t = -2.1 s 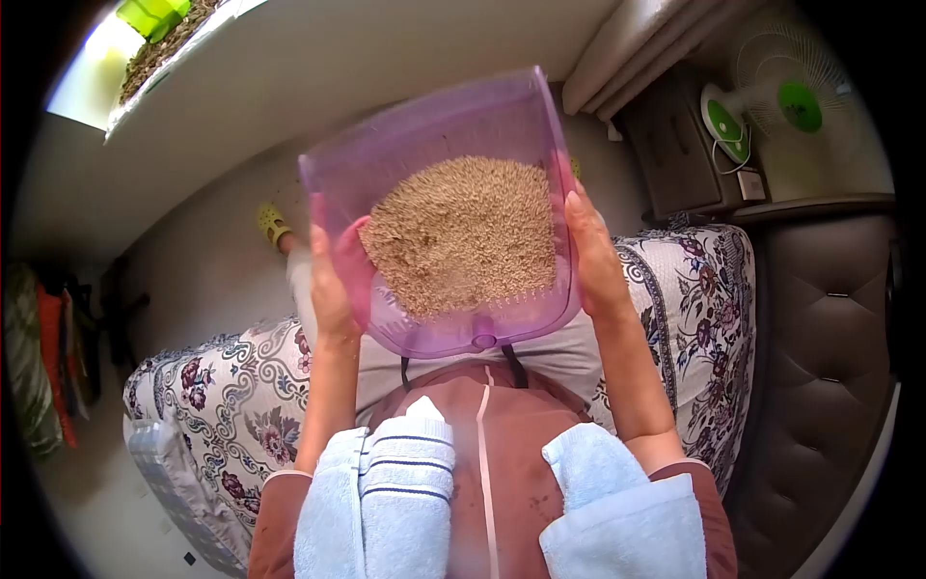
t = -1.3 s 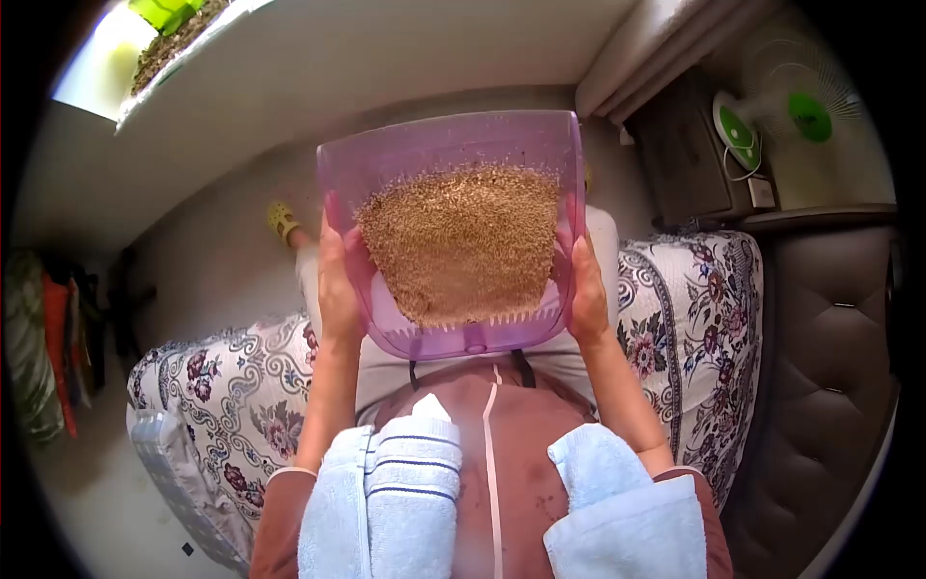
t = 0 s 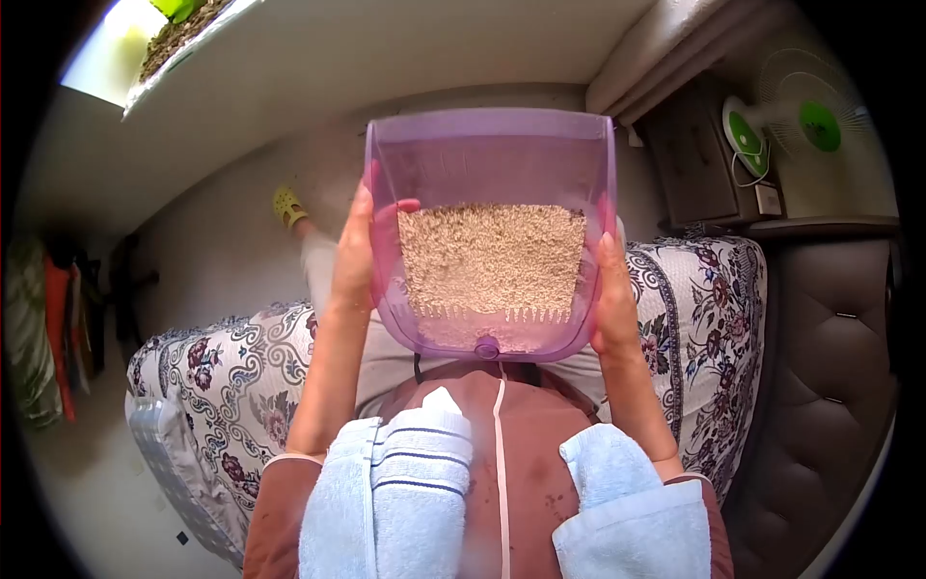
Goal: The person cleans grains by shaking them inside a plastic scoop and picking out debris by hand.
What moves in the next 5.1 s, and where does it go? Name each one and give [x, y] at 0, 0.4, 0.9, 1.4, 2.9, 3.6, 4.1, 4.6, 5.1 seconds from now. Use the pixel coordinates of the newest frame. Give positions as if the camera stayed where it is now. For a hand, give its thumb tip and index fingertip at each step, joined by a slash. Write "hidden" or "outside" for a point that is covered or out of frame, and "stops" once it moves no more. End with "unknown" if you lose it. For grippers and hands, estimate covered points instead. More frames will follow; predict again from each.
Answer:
left hand: [361, 193]/[376, 164] [358, 212]/[379, 183] [358, 213]/[374, 186] [373, 213]/[390, 185] [351, 203]/[368, 168] [369, 195]/[381, 166] [376, 196]/[389, 169] [373, 209]/[386, 177] [377, 217]/[391, 186]
right hand: [618, 239]/[602, 203] [596, 251]/[588, 215] [581, 252]/[569, 224] [590, 241]/[579, 214] [595, 232]/[569, 210] [609, 234]/[586, 207] [614, 240]/[597, 211] [607, 254]/[587, 225] [603, 262]/[579, 236]

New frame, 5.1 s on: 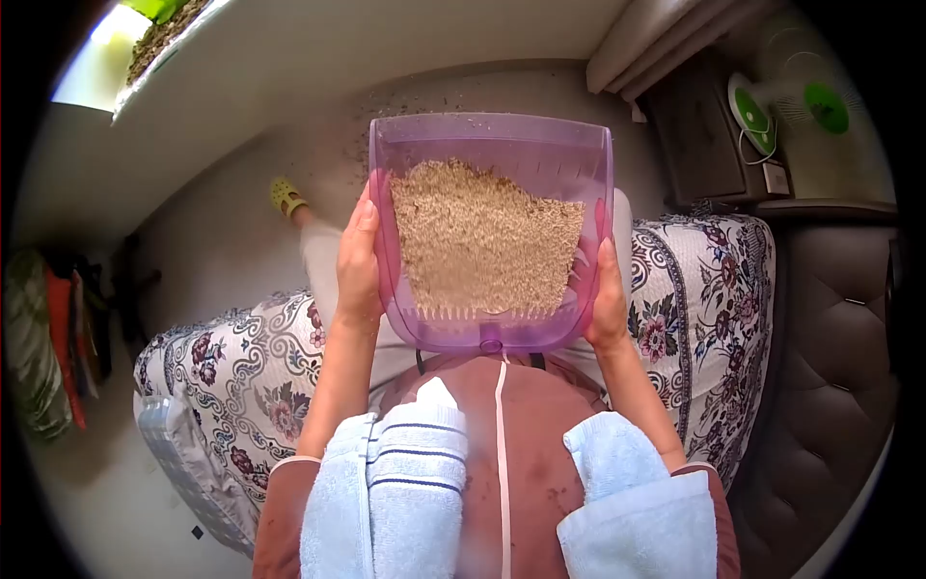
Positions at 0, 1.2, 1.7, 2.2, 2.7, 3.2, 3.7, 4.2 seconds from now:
purple translucent plastic scoop: [489, 233] [489, 184] [490, 197] [489, 199] [486, 223] stops
left hand: [368, 202]/[382, 168] [307, 166]/[328, 113] [332, 175]/[354, 132] [332, 169]/[354, 132] [358, 179]/[369, 150] [358, 186]/[374, 156] [363, 186]/[378, 158] [374, 185]/[388, 159]
right hand: [610, 242]/[583, 215] [650, 217]/[629, 165] [635, 218]/[613, 176] [635, 209]/[611, 170] [614, 221]/[587, 192] [609, 213]/[580, 189] stops

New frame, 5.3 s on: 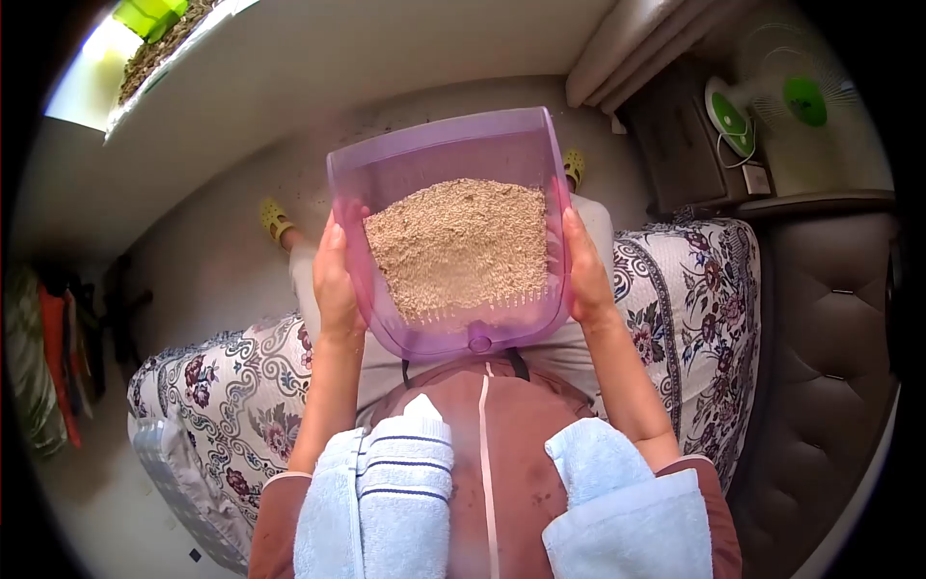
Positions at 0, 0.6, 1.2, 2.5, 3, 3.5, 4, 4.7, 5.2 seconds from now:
purple translucent plastic scoop: [454, 236] [445, 233] [450, 234] [438, 213] [457, 213] [454, 227] [454, 245] [447, 197] [453, 203]
left hand: [333, 226]/[347, 196] [324, 228]/[334, 200] [322, 241]/[332, 208] [294, 237]/[299, 192] [283, 230]/[298, 179] [298, 228]/[311, 184] [316, 227]/[329, 196] [271, 248]/[280, 195] [279, 236]/[291, 189]
right hand: [569, 215]/[548, 191] [561, 200]/[541, 180] [567, 196]/[543, 174] [583, 210]/[554, 172] [609, 213]/[566, 181] [602, 215]/[570, 185] [579, 220]/[552, 198] [604, 199]/[573, 153] [618, 186]/[580, 138]

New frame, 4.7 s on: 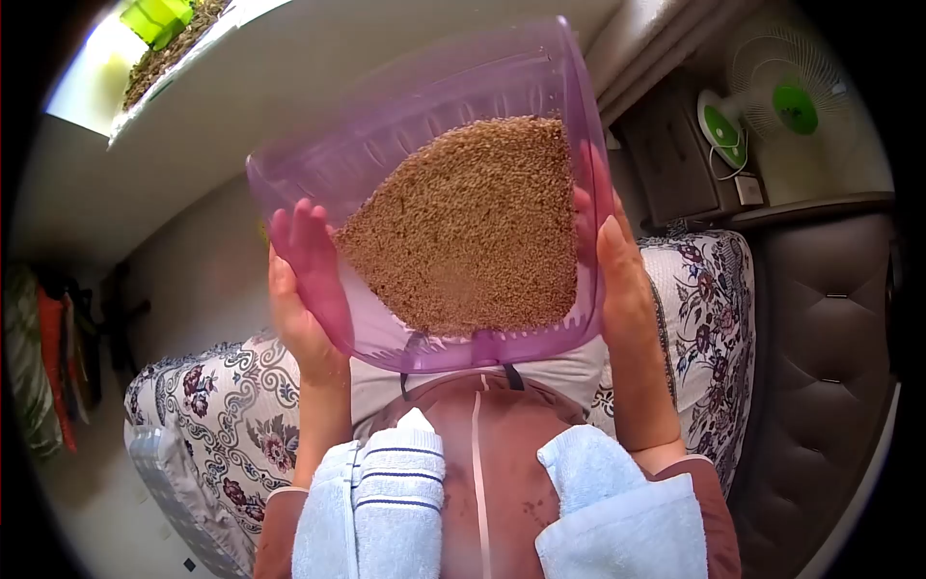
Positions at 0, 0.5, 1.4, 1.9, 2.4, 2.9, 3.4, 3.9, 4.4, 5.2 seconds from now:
purple translucent plastic scoop: [446, 214] [451, 221] [454, 267] [447, 263] [449, 259] [447, 245] [444, 219] [448, 260] [456, 255] [463, 264]
left hand: [277, 260]/[286, 209] [285, 249]/[297, 204] [344, 250]/[353, 223] [329, 257]/[333, 223] [331, 258]/[338, 223] [321, 254]/[324, 215] [279, 258]/[288, 209] [339, 226]/[345, 199] [352, 236]/[354, 205] [348, 238]/[362, 215]
right hand: [595, 215]/[565, 172] [607, 203]/[572, 157] [565, 246]/[543, 227] [565, 254]/[538, 230] [567, 251]/[546, 224] [567, 229]/[544, 198] [585, 213]/[560, 167] [552, 244]/[537, 219] [559, 256]/[527, 231] [577, 245]/[552, 223]

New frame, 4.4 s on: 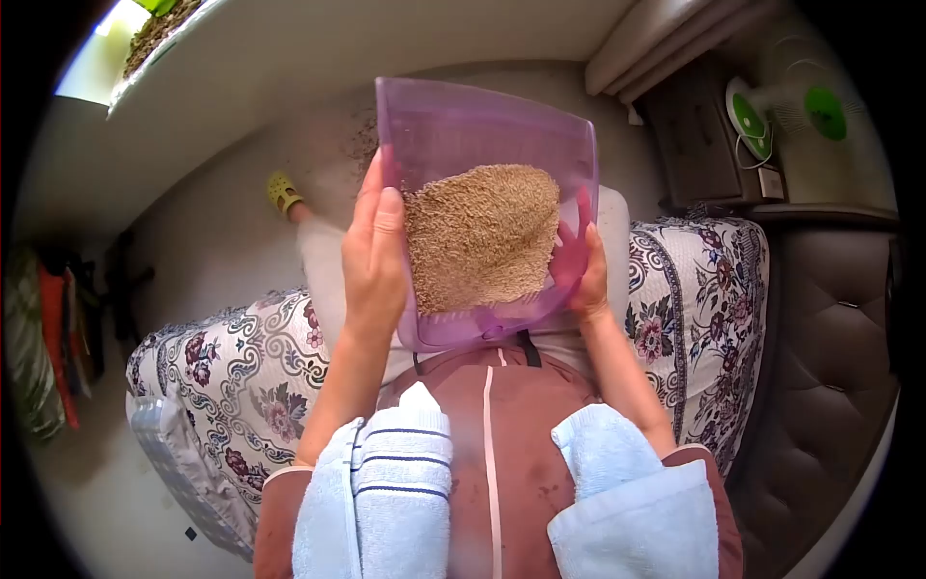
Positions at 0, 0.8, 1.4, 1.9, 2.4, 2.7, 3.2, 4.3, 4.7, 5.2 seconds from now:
purple translucent plastic scoop: [485, 220] [491, 230] [489, 234] [472, 243] [475, 225] [484, 221] [492, 219] [493, 218] [489, 228] [477, 214]
left hand: [373, 194]/[374, 161] [366, 197]/[380, 173] [372, 201]/[385, 178] [340, 228]/[355, 197] [332, 222]/[339, 178] [328, 220]/[342, 178] [350, 209]/[359, 176] [355, 214]/[364, 183] [369, 207]/[376, 177] [337, 211]/[347, 176]
right hand: [590, 228]/[558, 200] [611, 219]/[584, 193] [608, 216]/[580, 193] [596, 235]/[572, 203] [617, 236]/[593, 194] [633, 194]/[600, 158] [614, 193]/[587, 167] [619, 195]/[589, 165] [607, 225]/[579, 199] [603, 211]/[575, 179]

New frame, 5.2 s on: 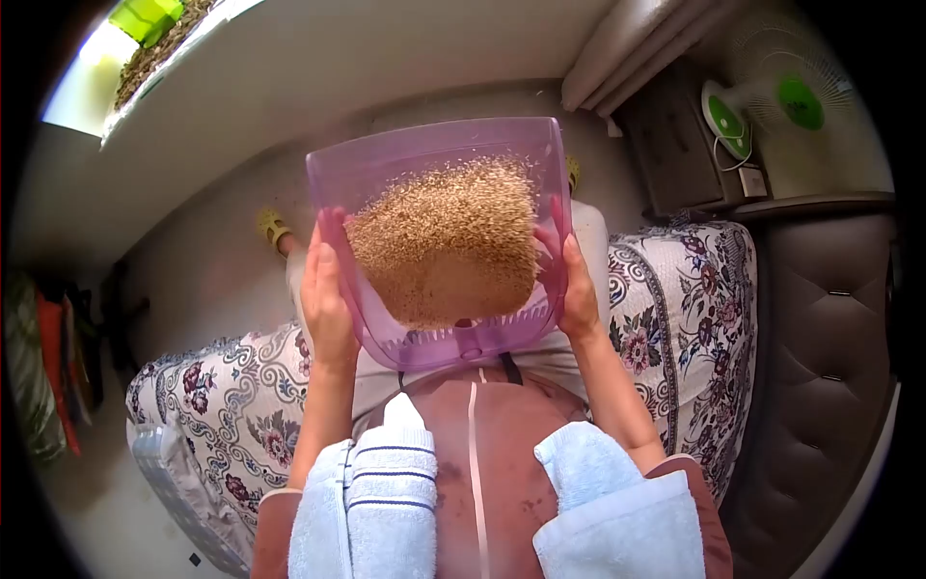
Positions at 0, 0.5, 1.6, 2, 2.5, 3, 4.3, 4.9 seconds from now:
purple translucent plastic scoop: [446, 245] [432, 228] [449, 212] [445, 246] [463, 256] [448, 252] [470, 232] [456, 217]
left hand: [314, 249]/[324, 214] [296, 257]/[298, 209] [278, 273]/[280, 221] [320, 245]/[326, 215] [347, 228]/[360, 202] [333, 234]/[342, 208] [333, 191]/[349, 160] [286, 194]/[303, 153]
right hand: [569, 232]/[543, 202] [572, 211]/[547, 176] [611, 213]/[578, 158] [565, 217]/[538, 195] [578, 243]/[559, 215] [559, 232]/[536, 204] [604, 243]/[587, 205] [617, 222]/[588, 180]

